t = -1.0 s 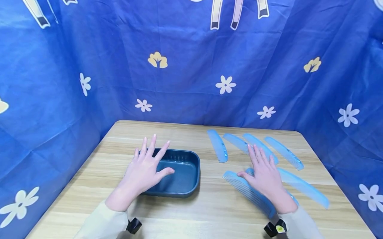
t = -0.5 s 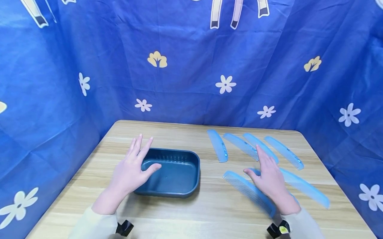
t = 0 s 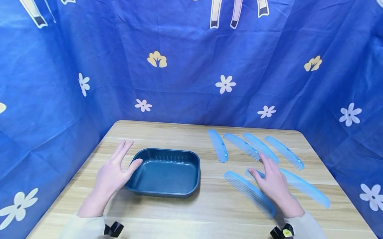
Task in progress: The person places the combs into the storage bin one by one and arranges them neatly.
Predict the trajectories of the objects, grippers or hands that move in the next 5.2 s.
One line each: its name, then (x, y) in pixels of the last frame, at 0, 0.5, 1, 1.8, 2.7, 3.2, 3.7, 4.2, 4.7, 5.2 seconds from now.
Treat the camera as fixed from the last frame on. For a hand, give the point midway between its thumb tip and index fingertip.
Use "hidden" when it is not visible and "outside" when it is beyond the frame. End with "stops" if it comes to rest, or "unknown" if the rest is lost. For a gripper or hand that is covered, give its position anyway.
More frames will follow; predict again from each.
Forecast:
translucent blue comb: (250, 191) (250, 191) (250, 191) (249, 191) (250, 192) (249, 193) (247, 187) (240, 182) (234, 176) (227, 171)
left hand: (126, 150) (118, 156) (117, 161) (119, 163) stops
right hand: (245, 161) (238, 175) (236, 182) (235, 187) (237, 183) (237, 182) (236, 176) (231, 170) (226, 166) (219, 162)

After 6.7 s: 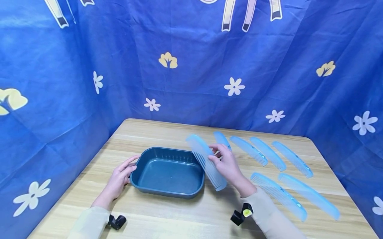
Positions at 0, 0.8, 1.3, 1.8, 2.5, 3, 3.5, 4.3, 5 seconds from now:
translucent blue comb: (206, 161) (191, 158) (182, 159) (173, 170) (168, 178) (168, 183) stops
right hand: (198, 152) (182, 148) (173, 150) (164, 161) (157, 171) (154, 176) (155, 177) (161, 169) (173, 164)

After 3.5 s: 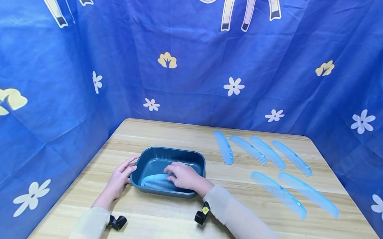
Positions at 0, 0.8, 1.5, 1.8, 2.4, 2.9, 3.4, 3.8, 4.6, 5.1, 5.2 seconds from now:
right hand: (155, 176) (161, 169) (173, 164) (178, 163) (188, 162) (196, 162) (203, 166) (209, 167) (225, 168) (237, 168) (239, 168)

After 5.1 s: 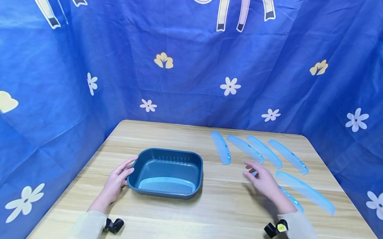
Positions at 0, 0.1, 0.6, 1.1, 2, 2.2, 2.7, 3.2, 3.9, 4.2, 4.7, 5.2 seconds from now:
translucent blue comb: (282, 192) (282, 192) (282, 192) (282, 192) (282, 192) (276, 192) (276, 190) (274, 191) (271, 190) (270, 188) (265, 182) (260, 179)
right hand: (234, 168) (237, 168) (250, 167) (262, 171) (267, 185) (267, 187) (265, 187) (263, 190) (264, 187) (263, 183) (261, 178) (256, 174)

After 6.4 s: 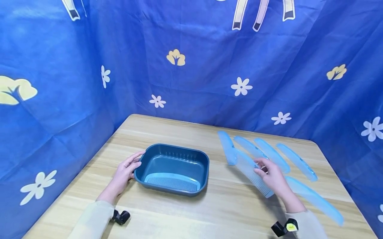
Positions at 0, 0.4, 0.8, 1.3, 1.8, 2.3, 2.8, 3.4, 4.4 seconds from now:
translucent blue comb: (252, 171) (246, 168) (237, 165) (221, 159) (206, 155) (195, 152) (188, 152) (181, 157) (178, 167)
right hand: (244, 166) (239, 163) (230, 160) (216, 155) (200, 151) (190, 148) (183, 147) (174, 152) (170, 163)

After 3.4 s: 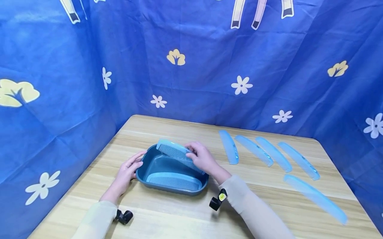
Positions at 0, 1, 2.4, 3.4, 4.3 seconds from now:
translucent blue comb: (181, 155) (179, 166) stops
right hand: (175, 151) (171, 162) (174, 157) (191, 148) (204, 143)

